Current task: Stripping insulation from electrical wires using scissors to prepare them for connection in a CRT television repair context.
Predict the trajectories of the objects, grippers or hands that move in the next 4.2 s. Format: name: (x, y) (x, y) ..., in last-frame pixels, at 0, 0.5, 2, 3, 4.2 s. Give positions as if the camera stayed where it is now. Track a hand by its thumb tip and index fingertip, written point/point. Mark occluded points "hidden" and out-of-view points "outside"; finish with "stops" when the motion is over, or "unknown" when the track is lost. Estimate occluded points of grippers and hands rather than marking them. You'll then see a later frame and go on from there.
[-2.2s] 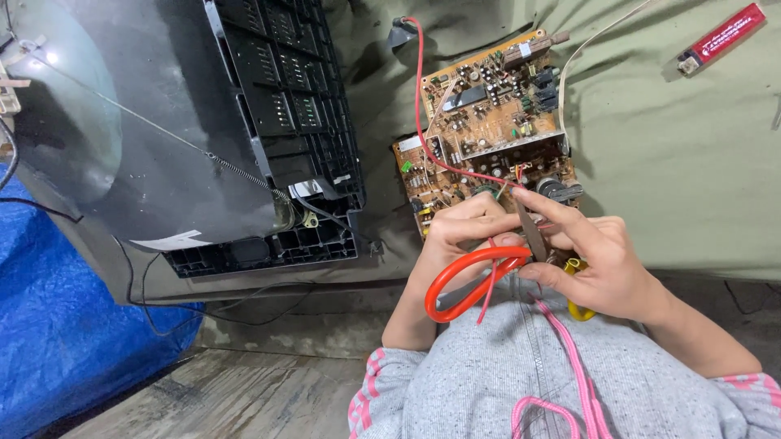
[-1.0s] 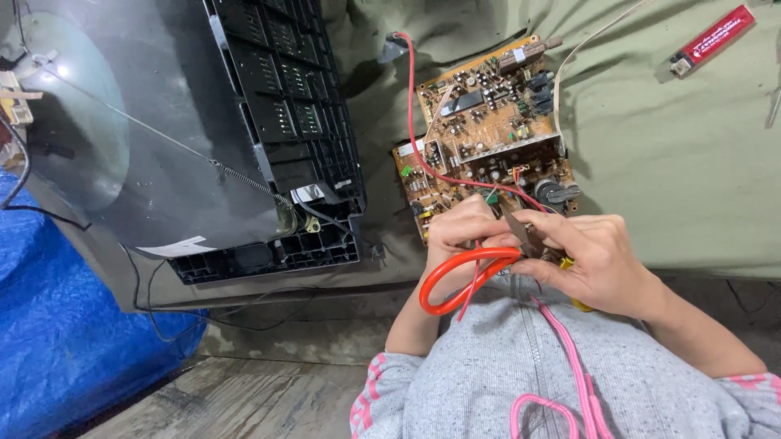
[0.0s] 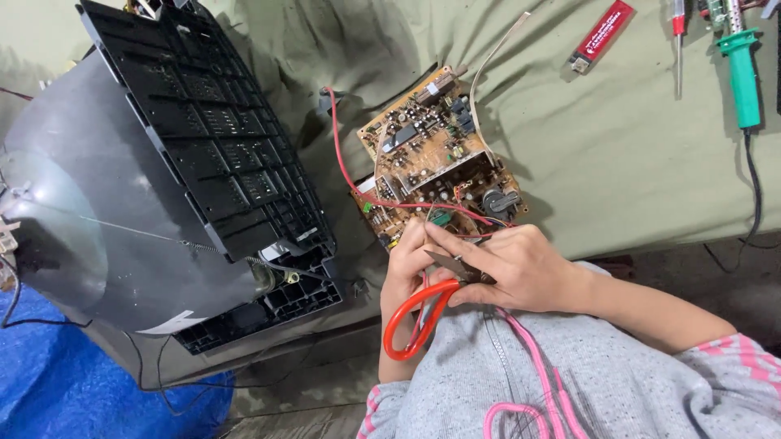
scissors with red and yellow handles: (464, 278) (495, 255) (569, 192) (548, 225) (490, 263)
bunch of thin red and white wires: (427, 259) (447, 248) (524, 185) (502, 206) (436, 247)
left hand: (452, 274)/(456, 273) (469, 254)/(466, 263) (561, 172)/(520, 205) (537, 215)/(534, 214) (456, 239)/(460, 226)
right hand: (449, 301)/(434, 226) (488, 278)/(462, 204) (564, 230)/(529, 142) (535, 255)/(528, 169) (479, 298)/(480, 208)

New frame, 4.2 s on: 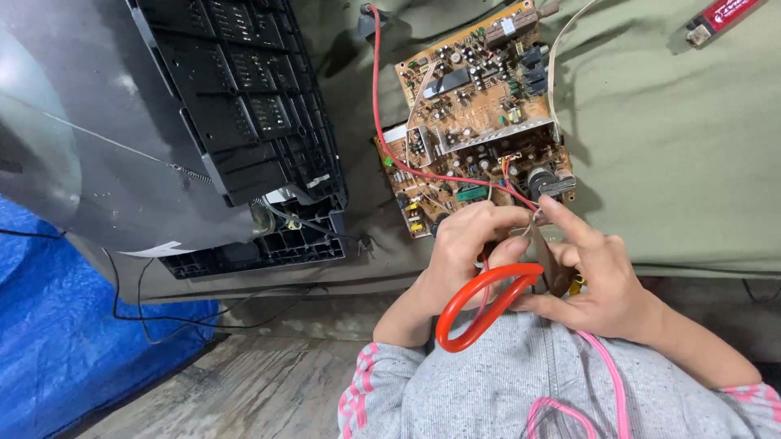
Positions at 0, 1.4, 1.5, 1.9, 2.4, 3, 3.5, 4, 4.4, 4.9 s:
scissors with red and yellow handles: (544, 268) (582, 266) (577, 264) (571, 266) (529, 264) (535, 260) (535, 259) (581, 236) (530, 258) (519, 267)
bunch of thin red and white wires: (491, 241) (473, 230) (471, 230) (467, 235) (469, 244) (488, 231) (492, 230) (477, 240) (475, 239) (470, 241)
left hand: (521, 238)/(527, 222) (484, 230)/(506, 231) (482, 226)/(508, 228) (477, 229)/(504, 231) (500, 232)/(508, 229) (505, 264)/(524, 230) (506, 268)/(522, 247) (503, 224)/(520, 216) (504, 229)/(513, 222) (505, 247)/(496, 238)
right hand: (520, 303)/(548, 200) (544, 249)/(524, 209) (578, 279)/(514, 201) (553, 268)/(519, 210) (509, 291)/(526, 196) (510, 284)/(525, 208) (514, 287)/(528, 219) (557, 257)/(579, 171) (506, 285)/(521, 188) (502, 290)/(505, 213)

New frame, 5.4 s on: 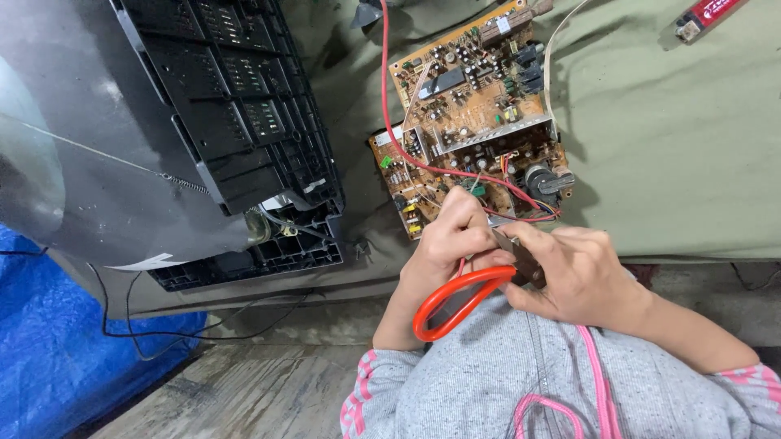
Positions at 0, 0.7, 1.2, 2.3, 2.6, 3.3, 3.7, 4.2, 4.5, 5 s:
scissors with red and yellow handles: (517, 270) (502, 284) (502, 284) (516, 278) (521, 275) (519, 269) (540, 248) (529, 267) stops
left hand: (513, 257)/(495, 253) (495, 278)/(469, 273) (495, 275)/(467, 274) (497, 247)/(500, 254) (497, 252)/(503, 256) (491, 246)/(494, 249) (488, 265)/(505, 253) (492, 232)/(503, 228) (500, 231)/(505, 234) (490, 239)/(496, 240)
right hand: (499, 283)/(502, 221) (492, 301)/(488, 245) (489, 300)/(484, 245) (498, 299)/(512, 216) (499, 292)/(509, 214) (505, 285)/(497, 221) (521, 270)/(525, 200) (513, 289)/(532, 205) (510, 290)/(524, 207) (508, 289)/(512, 214)

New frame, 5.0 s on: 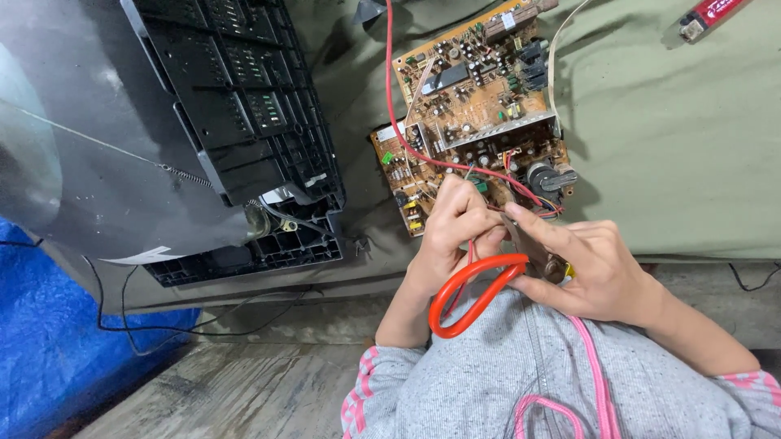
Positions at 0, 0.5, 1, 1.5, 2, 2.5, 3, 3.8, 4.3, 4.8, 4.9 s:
scissors with red and yellow handles: (530, 259) (530, 256) (534, 245) (618, 195) (588, 276) (583, 275) (583, 271) (575, 240) (575, 260) (547, 254) (546, 255)
bunch of thin red and white wires: (473, 238) (473, 238) (487, 238) (492, 246) (479, 249) (466, 237) (469, 235) (495, 251) (499, 241) (506, 238) (507, 237)
left hand: (497, 230)/(501, 232) (496, 219)/(498, 230) (508, 215)/(509, 214) (512, 228)/(508, 232) (503, 234)/(505, 237) (489, 228)/(494, 240) (493, 224)/(492, 236) (523, 227)/(514, 229) (520, 222)/(524, 208) (537, 249)/(535, 208) (536, 252)/(538, 211)
right hand: (511, 283)/(517, 207) (518, 281)/(513, 211) (525, 262)/(524, 198) (603, 184)/(611, 117) (546, 254)/(528, 203) (582, 285)/(513, 221) (580, 290)/(524, 217) (559, 243)/(543, 245) (560, 265)/(542, 193) (524, 278)/(537, 187) (523, 282)/(531, 188)

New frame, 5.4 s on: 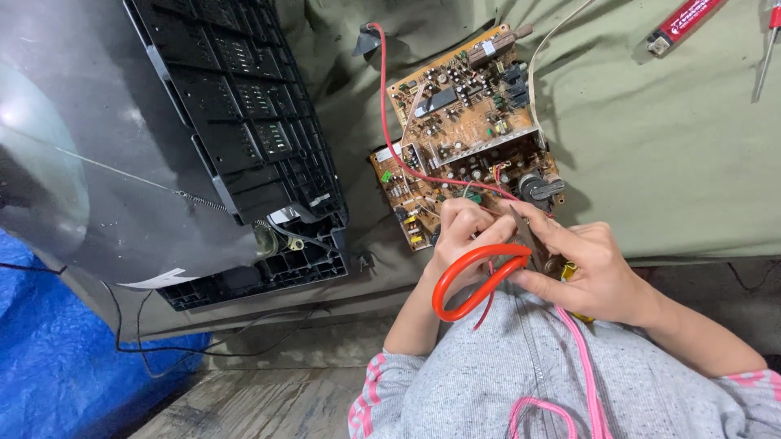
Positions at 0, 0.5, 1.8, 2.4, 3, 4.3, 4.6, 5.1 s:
scissors with red and yellow handles: (532, 254) (533, 254) (526, 265) (525, 266) (527, 267) (565, 290) (586, 309) (585, 334)
bunch of thin red and white wires: (493, 239) (490, 238) (481, 245) (480, 244) (478, 244) (469, 324) (480, 343) (495, 355)
left hand: (520, 256)/(515, 229) (514, 234)/(513, 233) (504, 240)/(512, 235) (504, 241)/(511, 239) (499, 244)/(506, 245) (490, 324)/(501, 332) (507, 350)/(518, 355) (515, 350)/(523, 342)
right hand: (519, 277)/(516, 214) (519, 279)/(515, 211) (519, 290)/(512, 224) (516, 288)/(508, 219) (508, 286)/(501, 216) (512, 304)/(503, 239) (530, 332)/(526, 256) (532, 343)/(542, 285)

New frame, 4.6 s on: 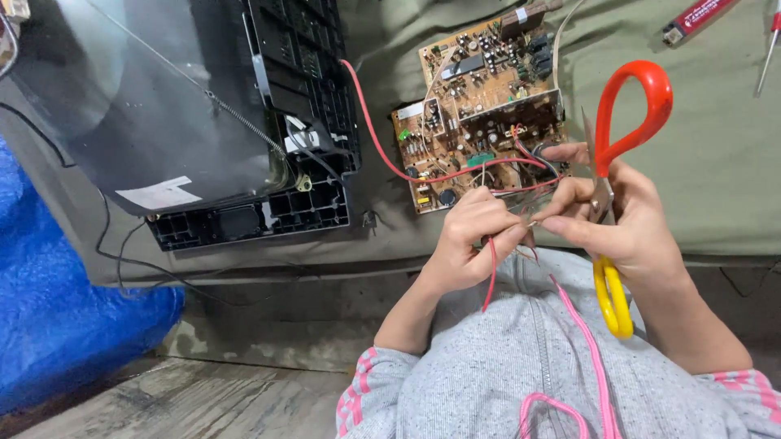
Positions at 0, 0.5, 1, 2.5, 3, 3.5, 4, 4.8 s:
scissors with red and yellow handles: (604, 198) (597, 239) (598, 245) (521, 284) stops
bunch of thin red and white wires: (493, 234) (501, 267) (489, 279) (471, 269) (470, 266) stops
left hand: (523, 228)/(530, 245) (524, 256)/(531, 253) (523, 267)/(529, 266) (505, 262)/(506, 255) (503, 256)/(505, 255) (507, 274)/(505, 258) (508, 277)/(500, 265) (504, 261)/(505, 257)
right hand: (545, 221)/(547, 154) (542, 252)/(558, 193) (545, 257)/(563, 209) (513, 300)/(523, 244) (515, 303)/(521, 245) (515, 301)/(522, 250) stops

